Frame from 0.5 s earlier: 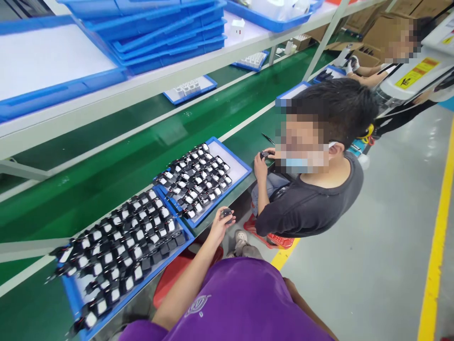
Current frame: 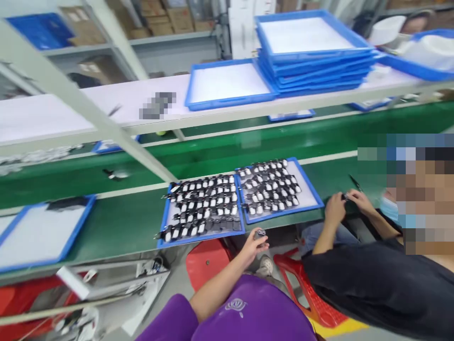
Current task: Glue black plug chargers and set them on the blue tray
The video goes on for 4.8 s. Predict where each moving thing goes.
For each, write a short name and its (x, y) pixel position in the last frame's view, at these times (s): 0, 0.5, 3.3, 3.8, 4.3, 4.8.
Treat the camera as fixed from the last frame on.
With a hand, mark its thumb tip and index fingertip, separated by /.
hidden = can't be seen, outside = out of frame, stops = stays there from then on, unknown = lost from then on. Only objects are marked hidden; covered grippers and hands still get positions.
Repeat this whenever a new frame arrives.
black plug charger: (260, 233) (222, 249) hidden hidden hidden hidden
black plug charger with white insert: (111, 174) (111, 174) (111, 174) (145, 168) (163, 208) (204, 299)
black tweezers: hidden hidden (143, 242) (156, 223) (145, 228) (242, 316)
left hand: (266, 238)/(261, 231) (225, 253)/(224, 245) (112, 201)/(109, 194) (166, 173)/(160, 169) unknown

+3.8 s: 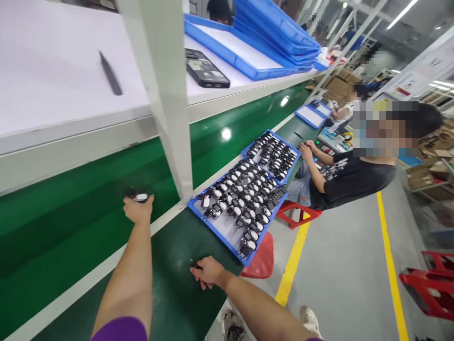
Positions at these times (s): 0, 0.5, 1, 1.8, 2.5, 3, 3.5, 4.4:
black plug charger with white insert: (138, 196) (251, 209) (350, 220) (354, 184) (352, 170) (356, 166) (362, 161) (369, 158)
black tweezers: (195, 265) (204, 276) (329, 235) (330, 202) (325, 191) (333, 185) (340, 181) (356, 174)
right hand: (188, 276)/(194, 282) (195, 289)/(211, 287) (331, 243)/(337, 242) (335, 210)/(322, 198) (327, 197)/(319, 187) (332, 189)/(325, 179) (339, 181)/(331, 180) (355, 172)/(353, 176)

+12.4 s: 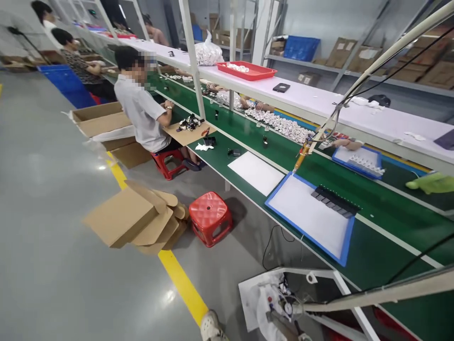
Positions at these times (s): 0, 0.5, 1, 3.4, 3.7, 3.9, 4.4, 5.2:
black plug charger with white insert: hidden hidden (197, 198) (249, 163) (249, 163) (249, 163) (247, 161) (250, 164)
black plug charger with white insert: hidden (254, 252) (251, 163) (258, 158) stops
black tweezers: hidden (259, 254) hidden (258, 172) stops
gold pneumatic glue dispenser: (303, 154) (303, 154) (303, 154) (303, 154) (303, 154) (303, 154) (272, 142) (268, 135)

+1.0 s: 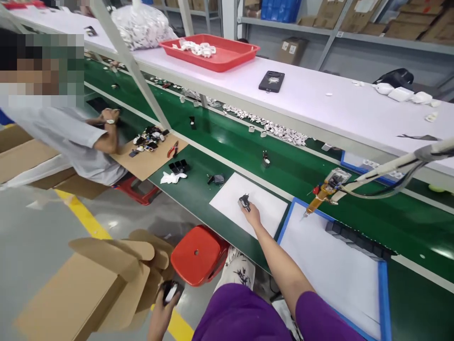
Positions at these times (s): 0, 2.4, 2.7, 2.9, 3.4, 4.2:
black plug charger with white insert: (171, 293) (242, 201) (242, 201) (242, 201) (239, 197) (243, 199)
black plug charger with white insert: (245, 203) (253, 188) stops
gold pneumatic glue dispenser: (321, 196) (321, 196) (321, 196) (321, 196) (278, 191) (271, 180)
right hand: (251, 215)/(253, 212) (254, 211)/(256, 205) (295, 220)/(313, 221) (326, 210)/(342, 208) (271, 190)/(274, 189) (259, 180)/(258, 177)

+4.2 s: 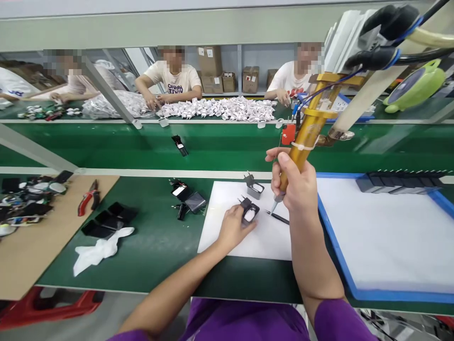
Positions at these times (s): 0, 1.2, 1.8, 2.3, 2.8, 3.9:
black plug charger with white insert: (249, 212) (271, 220) (276, 193) hidden hidden hidden
black plug charger with white insert: (180, 146) (180, 146) (180, 146) (180, 146) (222, 142) (234, 219)
gold pneumatic glue dispenser: (306, 140) (304, 142) (315, 135) (312, 137) (314, 136) (304, 145)
left hand: (255, 222)/(249, 209) (279, 225)/(274, 216) (292, 205)/(290, 198) (268, 197)/(261, 176) (233, 149)/(215, 138) (240, 225)/(235, 215)
right hand: (280, 154)/(270, 155) (277, 156)/(270, 161) (295, 149)/(281, 147) (290, 149)/(281, 149) (289, 150)/(281, 150) (278, 157)/(269, 158)

